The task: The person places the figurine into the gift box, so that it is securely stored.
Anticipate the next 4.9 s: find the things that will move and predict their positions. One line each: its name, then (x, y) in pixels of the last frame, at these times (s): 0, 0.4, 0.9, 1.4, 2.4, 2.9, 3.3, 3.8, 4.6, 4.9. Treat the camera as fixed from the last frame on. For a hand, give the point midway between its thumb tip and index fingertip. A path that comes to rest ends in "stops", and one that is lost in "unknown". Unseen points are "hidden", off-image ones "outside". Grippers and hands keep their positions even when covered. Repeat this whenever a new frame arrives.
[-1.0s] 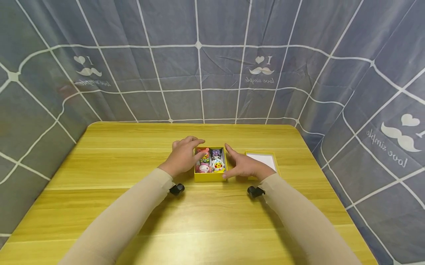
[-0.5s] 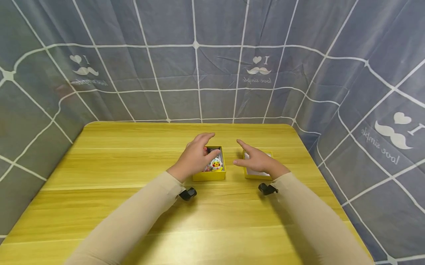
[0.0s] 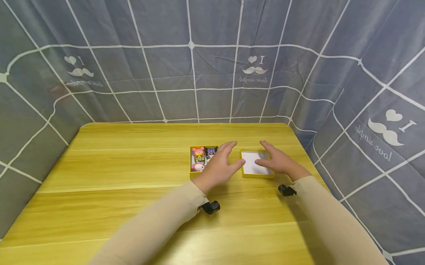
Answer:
left hand: (238, 151) (249, 158) (248, 162) (244, 164) (244, 164) (244, 164) (244, 164) (244, 164) (243, 162) (243, 158)
right hand: (255, 151) (262, 158) (265, 163) (265, 164) unknown

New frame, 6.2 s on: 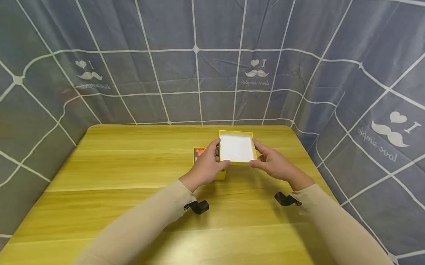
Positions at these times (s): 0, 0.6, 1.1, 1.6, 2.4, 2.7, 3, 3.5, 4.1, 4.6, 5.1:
yellow gift box lid with white interior: (236, 148) (216, 147) (209, 147) stops
left hand: (222, 150) (201, 150) (193, 149) (191, 148) (192, 148) (192, 148) (191, 146) (192, 148) (192, 147) stops
right hand: (248, 151) (227, 149) (220, 149) (219, 150) (218, 150) (217, 150) (216, 151) (217, 150) (218, 147) stops

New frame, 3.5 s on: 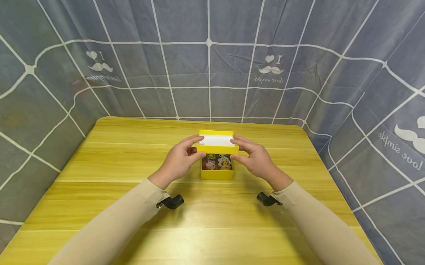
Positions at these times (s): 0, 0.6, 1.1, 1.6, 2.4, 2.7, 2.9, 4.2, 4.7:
yellow gift box lid with white interior: (217, 142) (218, 142) (219, 144) (220, 144) (219, 147) stops
right hand: (227, 149) (229, 146) (228, 145) (229, 144) (231, 139) stops

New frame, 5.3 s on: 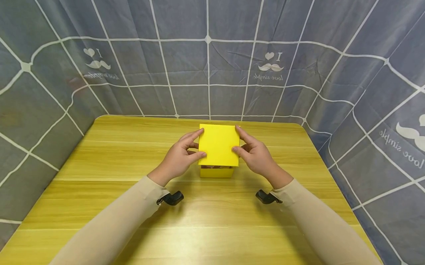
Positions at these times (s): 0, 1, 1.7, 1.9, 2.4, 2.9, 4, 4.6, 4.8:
left hand: (202, 141) (202, 142) (203, 146) (203, 146) (203, 148) stops
right hand: (230, 137) (228, 143) (227, 146) (226, 147) (226, 148) stops

